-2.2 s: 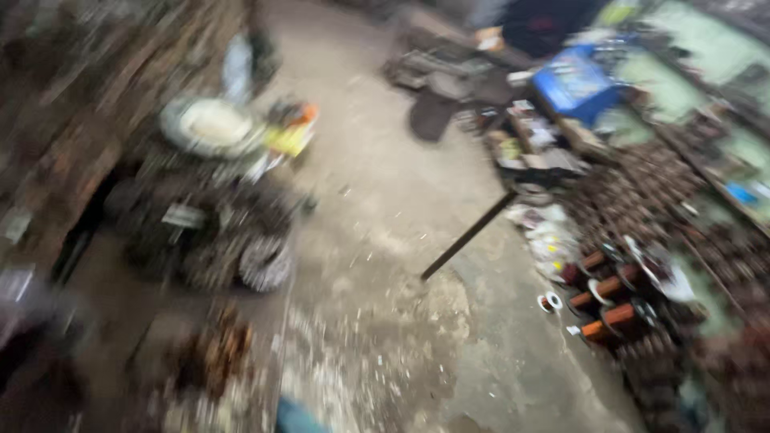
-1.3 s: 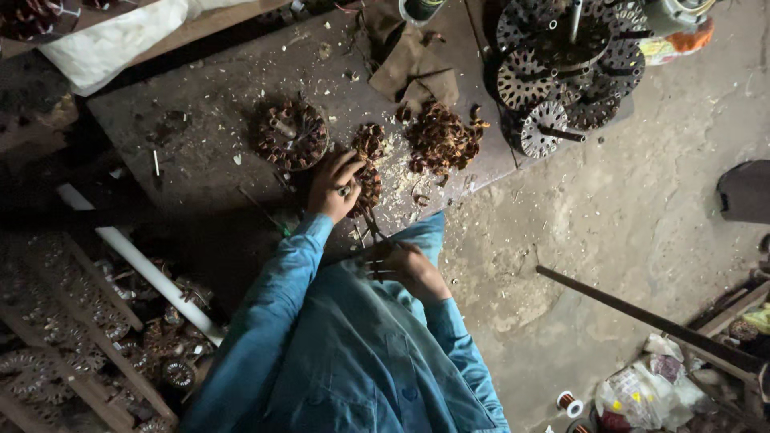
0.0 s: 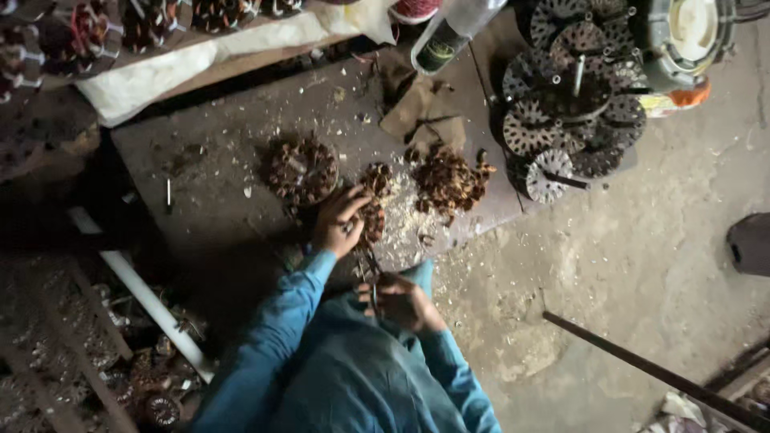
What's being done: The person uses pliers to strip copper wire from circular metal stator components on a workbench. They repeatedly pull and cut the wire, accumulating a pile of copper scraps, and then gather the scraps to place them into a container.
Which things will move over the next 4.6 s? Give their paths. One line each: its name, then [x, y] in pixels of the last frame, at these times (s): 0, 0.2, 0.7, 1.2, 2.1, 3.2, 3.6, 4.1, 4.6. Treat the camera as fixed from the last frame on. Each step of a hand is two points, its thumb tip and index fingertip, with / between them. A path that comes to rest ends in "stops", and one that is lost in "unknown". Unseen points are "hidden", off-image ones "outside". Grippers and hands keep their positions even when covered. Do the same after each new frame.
left hand: [356, 211]/[366, 191] [355, 207]/[366, 187] [358, 211]/[368, 196] [354, 212]/[368, 197] [356, 220]/[370, 205] [356, 217]/[373, 207] [355, 217]/[376, 204] [359, 212]/[364, 190] [356, 213]/[363, 194]
right hand: [385, 277]/[373, 274] [385, 278]/[369, 275] [371, 282]/[373, 277] [381, 273]/[372, 282] [395, 265]/[383, 276] [381, 285]/[373, 288] [390, 271]/[382, 280] [397, 286]/[385, 291] [380, 271]/[370, 286]

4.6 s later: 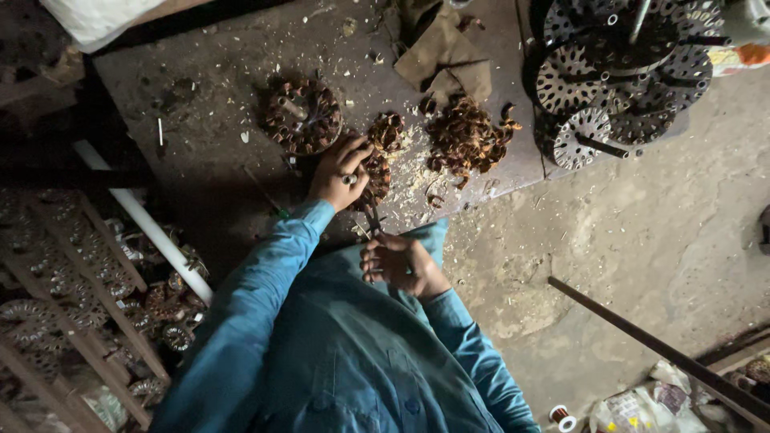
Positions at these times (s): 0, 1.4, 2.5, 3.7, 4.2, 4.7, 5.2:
left hand: [361, 170]/[369, 149] [360, 170]/[368, 147] [362, 165]/[354, 138] [365, 170]/[355, 140] [365, 165]/[357, 132] [365, 165]/[361, 134] [365, 164]/[352, 132]
right hand: [381, 235]/[369, 249] [360, 237]/[361, 229] [356, 239]/[356, 236] [379, 268]/[366, 254] [384, 243]/[377, 240] [386, 240]/[374, 237] [383, 259]/[369, 243]

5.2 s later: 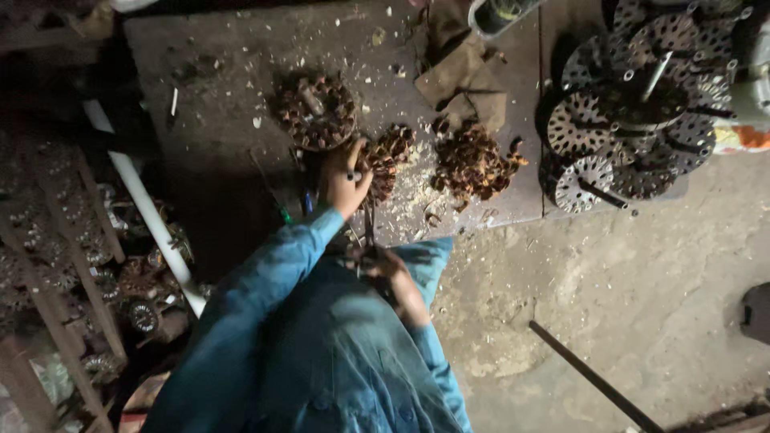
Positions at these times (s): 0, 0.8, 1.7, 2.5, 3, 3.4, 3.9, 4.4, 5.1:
metal scissors: [369, 231] [373, 227] [367, 231] [375, 231] [379, 225] [380, 221] [379, 217] [379, 229] [376, 226]
left hand: [369, 171]/[362, 137] [369, 174]/[356, 141] [370, 176]/[367, 138] [373, 177]/[364, 140] [372, 172]/[356, 142] [372, 170]/[357, 140] [373, 169]/[356, 140] [369, 183]/[349, 145] [368, 182]/[371, 156]
right hand: [369, 267]/[358, 249] [381, 260]/[362, 248] [374, 261]/[369, 254] [378, 268]/[360, 258] [383, 249]/[367, 252] [387, 238]/[372, 242] [381, 250]/[378, 242] [381, 261]/[367, 258] [382, 252]/[370, 253]

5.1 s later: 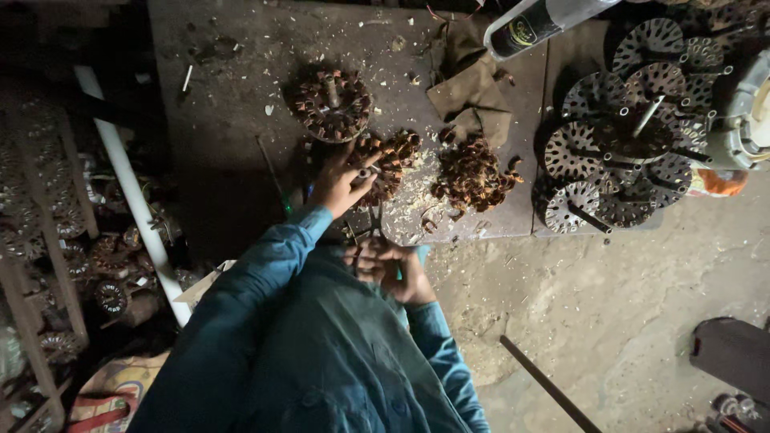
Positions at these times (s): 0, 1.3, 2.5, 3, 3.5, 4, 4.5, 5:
copper-wound stator: [374, 173] [375, 173] [386, 188] [384, 191] [392, 186] [392, 183] stops
long dark pliers: hidden hidden [418, 208] [412, 221] [402, 220] [404, 223] [389, 200] [417, 206]
left hand: [374, 179]/[380, 155] [375, 180]/[381, 155] [374, 212]/[388, 187] [381, 215]/[378, 186] [376, 214]/[382, 184] [378, 209]/[383, 182] [369, 205]/[373, 180] [375, 208]/[395, 160]
right hand: [381, 249]/[369, 249] [371, 256]/[370, 248] [431, 241]/[425, 235] [437, 234]/[419, 237] [404, 240]/[406, 232] [403, 242]/[399, 235] [375, 240]/[391, 219] [430, 222]/[427, 226]

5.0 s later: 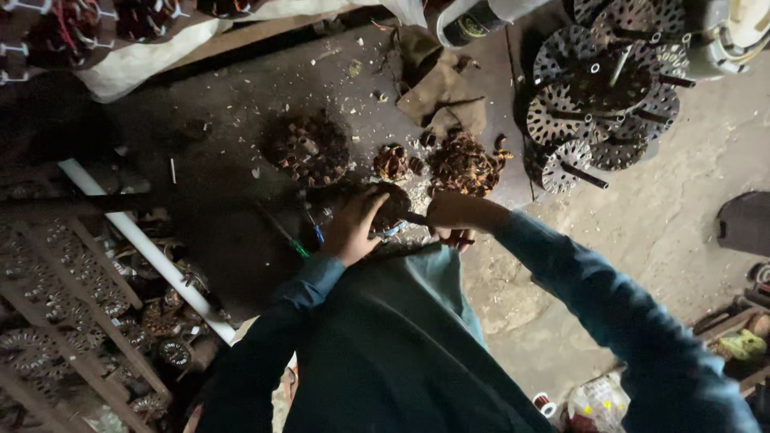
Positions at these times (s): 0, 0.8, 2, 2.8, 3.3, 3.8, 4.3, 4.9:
copper-wound stator: [386, 208] [381, 223] [380, 212] [378, 216] [374, 218] [379, 218] [393, 220] [401, 221]
long dark pliers: [419, 220] [405, 248] [421, 220] [423, 217] [403, 237] [419, 231] [428, 238] [407, 249]
left hand: [381, 236]/[386, 191] [377, 244]/[380, 200] [390, 232]/[375, 195] [379, 242]/[370, 197] [375, 243]/[371, 200] [382, 253]/[371, 200] [396, 247]/[392, 205] [380, 243]/[404, 192]
right hand: [434, 233]/[433, 236] [408, 257]/[406, 248] [440, 224]/[437, 224] [442, 231]/[437, 231] [406, 254]/[404, 241] [434, 250]/[432, 252] [433, 261]/[434, 262] [408, 275]/[413, 261]

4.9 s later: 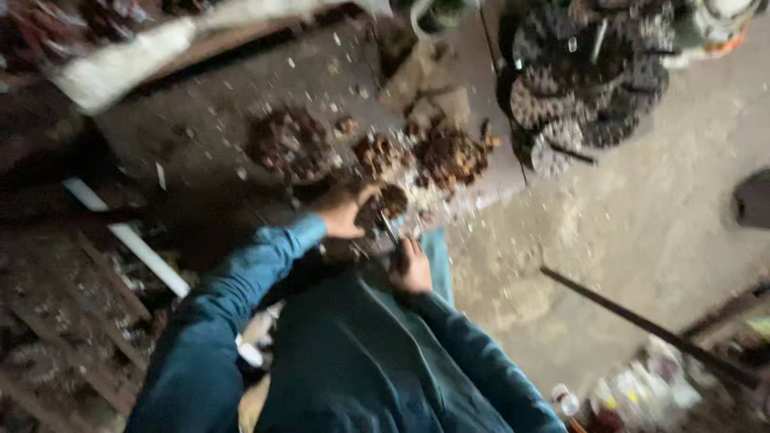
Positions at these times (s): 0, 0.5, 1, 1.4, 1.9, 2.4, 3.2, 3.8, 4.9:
copper-wound stator: [384, 206] [387, 199] [370, 198] [376, 197] [384, 189] [387, 192] [380, 192] [380, 200] [375, 196]
long dark pliers: [392, 233] [426, 211] [387, 207] [413, 202] [414, 206] [419, 206] [406, 207] [416, 196] [398, 220]
left hand: [364, 229]/[384, 176] [384, 225]/[382, 178] [362, 230]/[366, 185] [384, 223]/[366, 180] [381, 212]/[383, 172] [382, 221]/[377, 173] [390, 229]/[371, 176] [387, 225]/[371, 189] [369, 219]/[366, 180]
right hand: [394, 260]/[398, 245] [445, 222]/[439, 220] [388, 250]/[391, 230] [428, 206]/[431, 209] [422, 237]/[424, 233] [425, 232]/[421, 225] [407, 241]/[407, 223] [447, 198]/[444, 201] [399, 246]/[405, 234]

